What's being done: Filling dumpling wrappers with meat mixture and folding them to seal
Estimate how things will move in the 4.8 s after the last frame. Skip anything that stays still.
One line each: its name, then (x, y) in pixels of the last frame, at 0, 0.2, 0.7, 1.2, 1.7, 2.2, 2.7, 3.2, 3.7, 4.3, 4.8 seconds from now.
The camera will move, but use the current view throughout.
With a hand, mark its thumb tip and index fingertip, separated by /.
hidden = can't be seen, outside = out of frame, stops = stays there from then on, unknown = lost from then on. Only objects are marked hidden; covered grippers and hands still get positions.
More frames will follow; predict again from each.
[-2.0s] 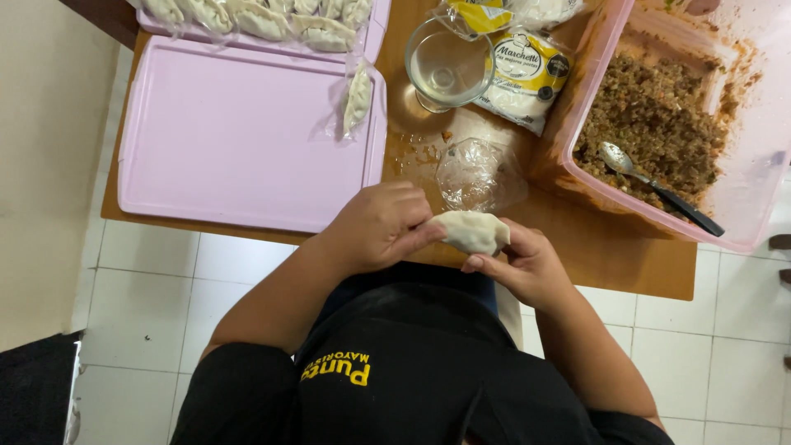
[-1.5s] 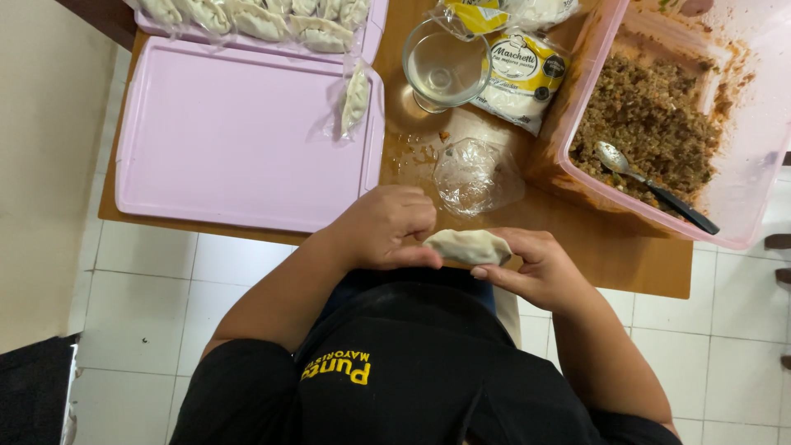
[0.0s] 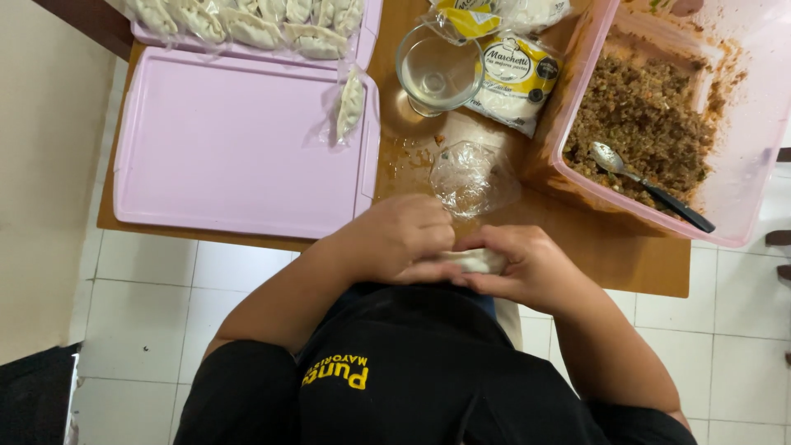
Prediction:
folded dumpling: (473, 261) (479, 243) (471, 243) (450, 254) (454, 262) (473, 223) (448, 235) (441, 226) (428, 227) (434, 228) (438, 228)
left hand: (464, 276)/(440, 253) (455, 264)/(432, 256) (453, 262)/(437, 247) (452, 287)/(432, 244) (465, 255)/(453, 244) (443, 240)/(441, 217) (432, 241)/(436, 226) (429, 230)/(430, 224) (424, 237)/(421, 231) (421, 231)/(413, 231) (432, 237)/(426, 229)
right hand: (460, 284)/(458, 254) (464, 268)/(471, 238) (453, 263)/(458, 242) (445, 272)/(451, 262) (437, 267)/(452, 263) (470, 232)/(482, 206) (443, 245)/(447, 214) (438, 230)/(439, 218) (432, 226)/(434, 221) (427, 234)/(428, 229) (446, 231)/(448, 224)

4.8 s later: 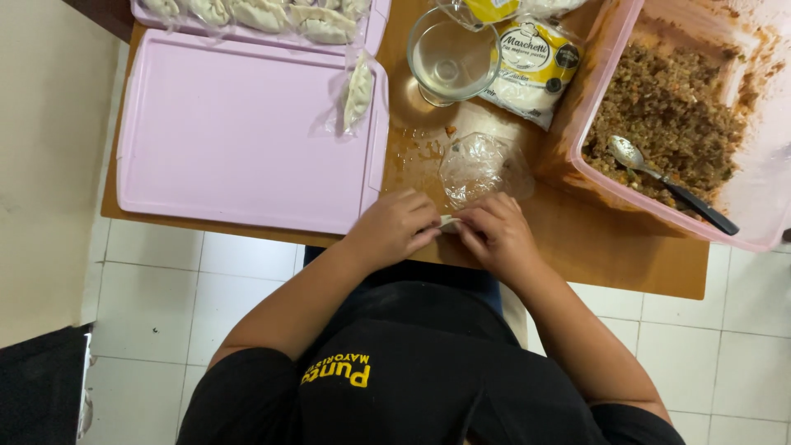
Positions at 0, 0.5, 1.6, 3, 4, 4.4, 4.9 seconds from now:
left hand: (440, 233)/(435, 224) (446, 226)/(441, 217) (460, 236)/(453, 231) (474, 232)/(472, 221) (481, 237)/(480, 228) (458, 221)/(457, 185) (471, 167)/(454, 163)
right hand: (455, 227)/(458, 219) (452, 227)/(450, 221) (467, 222)/(473, 216) (476, 222)/(480, 215) (490, 224)/(490, 216) (483, 232)/(481, 226) (446, 234)/(442, 215)

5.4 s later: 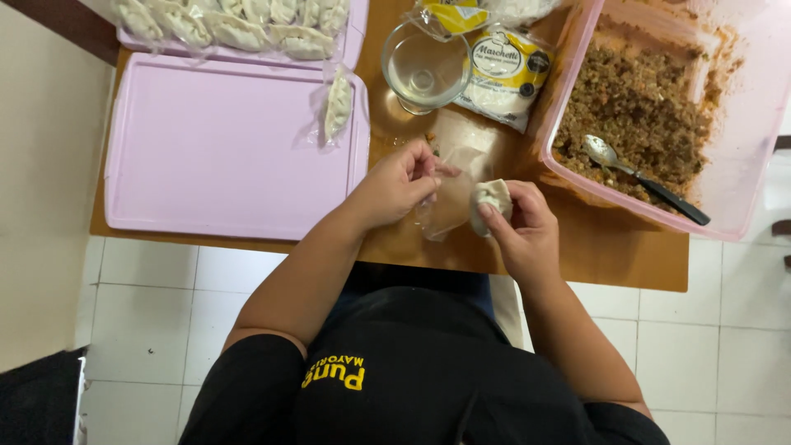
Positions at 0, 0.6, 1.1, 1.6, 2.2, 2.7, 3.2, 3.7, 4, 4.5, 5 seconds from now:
folded dumpling: (491, 204) (434, 174) (312, 133) (308, 94) (308, 79) (307, 102) stops
clear plastic separator sheet: (447, 198) (415, 164) (328, 136) (308, 125) (305, 121) stops
yellow and white wrapper bag: (503, 75) (503, 75) (503, 75) (503, 75) (503, 75) (503, 75) (510, 63) (563, 22) (461, 222) (449, 222) (440, 228)
left hand: (446, 183)/(435, 174) (404, 165)/(434, 154) (286, 107)/(299, 103) (302, 61)/(302, 75) (318, 71)/(301, 66) (496, 131)/(490, 131) (526, 108)/(524, 107) (530, 29)/(528, 29) (444, 206)/(447, 199) (423, 246)/(421, 206) (433, 259)/(449, 230)
right hand: (482, 207)/(495, 190) (416, 180)/(437, 163) (428, 209)/(435, 187) (436, 230)/(436, 213) (441, 234)/(444, 218) (465, 241)/(468, 229) (471, 250)/(470, 240) (470, 254)/(472, 238) (479, 240)/(492, 192) (482, 207)/(481, 199) (438, 245)/(460, 202)

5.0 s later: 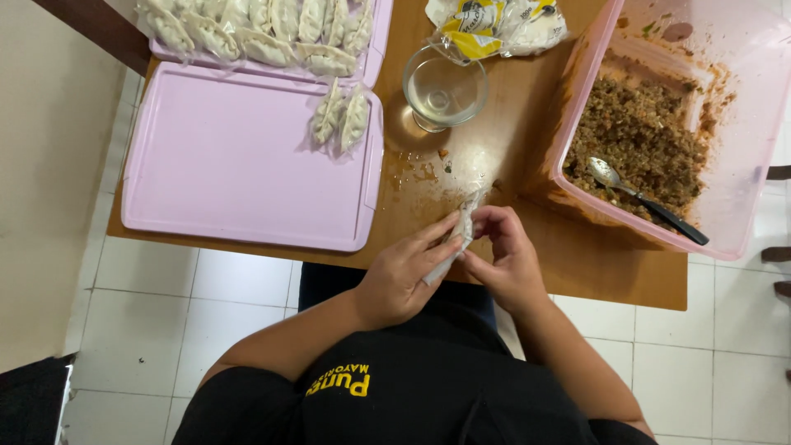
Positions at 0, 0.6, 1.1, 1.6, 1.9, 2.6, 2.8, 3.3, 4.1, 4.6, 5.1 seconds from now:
yellow and white wrapper bag: (455, 239) (440, 266) (440, 280) (463, 259) (474, 256) (464, 262) (456, 260) (457, 266) (472, 242) (443, 220) (478, 229)
stack of round dough wrappers: hidden hidden hidden hidden hidden hidden (457, 256) (455, 262) (467, 244) (463, 239) (492, 236)
left hand: (450, 267)/(466, 240) (454, 258)/(430, 269) (461, 258)/(428, 275) (467, 284)/(478, 253) (470, 274)/(456, 276) (464, 277)/(470, 235) (444, 238)/(462, 207) (454, 251)/(461, 243) (456, 212)/(460, 210) (419, 184)/(422, 195) (466, 221)/(469, 227)
right hand: (450, 256)/(472, 215) (436, 295)/(451, 292) (441, 308)/(458, 298) (470, 271)/(479, 268) (471, 292)/(482, 281) (479, 299)/(477, 286) (479, 310)/(478, 296) (448, 323)/(443, 316) (453, 326)/(468, 324) (474, 285)/(487, 291) (487, 271)/(496, 226)

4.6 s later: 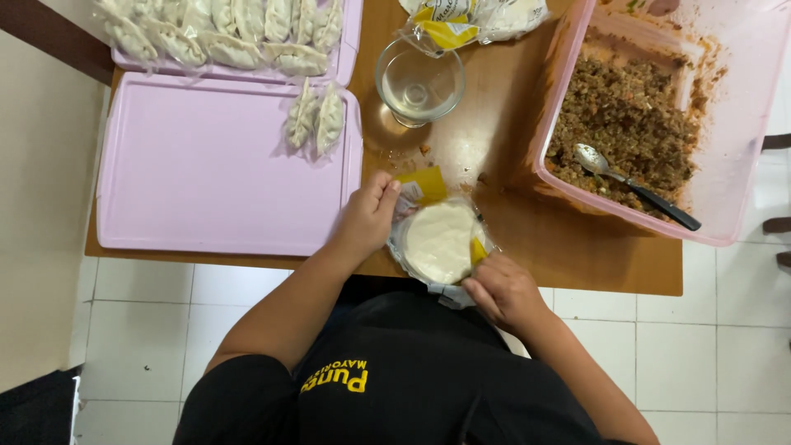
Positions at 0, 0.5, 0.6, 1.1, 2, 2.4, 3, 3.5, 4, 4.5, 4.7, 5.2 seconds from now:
yellow and white wrapper bag: (430, 216) (467, 223) (465, 228) (445, 218) (435, 3) (435, 3) (435, 3) (435, 3) (435, 3) (435, 3) (435, 3) hidden
stack of round dough wrappers: (441, 242) (467, 240) (468, 243) (488, 256) (438, 210) (438, 203) (427, 223) stops
single round dough wrapper: hidden hidden hidden hidden (435, 222) (436, 214) (443, 216) (443, 216) (446, 228) (449, 223) (447, 235) (423, 256)
left hand: (398, 184)/(402, 195) (448, 220)/(451, 226) (446, 219)/(449, 227) (398, 194)/(404, 202) unknown
right hand: (460, 284)/(475, 289) (473, 270)/(481, 222) (474, 260)/(476, 228) (492, 262)/(504, 232) (449, 222)/(451, 191) (454, 215)/(473, 181) (456, 194)/(460, 183) (474, 191)/(475, 190) (484, 183)/(482, 186) stops

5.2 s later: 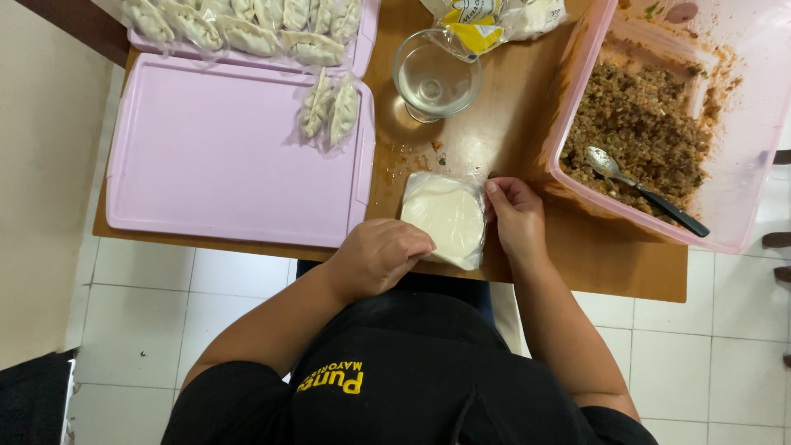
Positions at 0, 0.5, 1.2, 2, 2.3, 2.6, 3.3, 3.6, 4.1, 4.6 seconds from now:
single round dough wrapper: (435, 252) (444, 221) (448, 234) (441, 223) (445, 221) (448, 217) (436, 225) stops
left hand: (424, 253)/(432, 249) (423, 186)/(424, 180) (465, 238)/(457, 201) (444, 217)/(460, 224) (441, 220)/(449, 230) (450, 228)/(449, 220) (429, 203)/(429, 179) (427, 189)/(428, 165) (432, 186)/(432, 177) (436, 185)/(440, 180)
right hand: (490, 185)/(488, 183) (499, 272)/(477, 220) (477, 235)/(471, 231) (460, 221)/(460, 233) (464, 216)/(460, 233) (466, 206)/(459, 223) (472, 226)/(478, 223) (466, 226)/(473, 206) (466, 228)/(473, 210) (479, 224)/(477, 212)

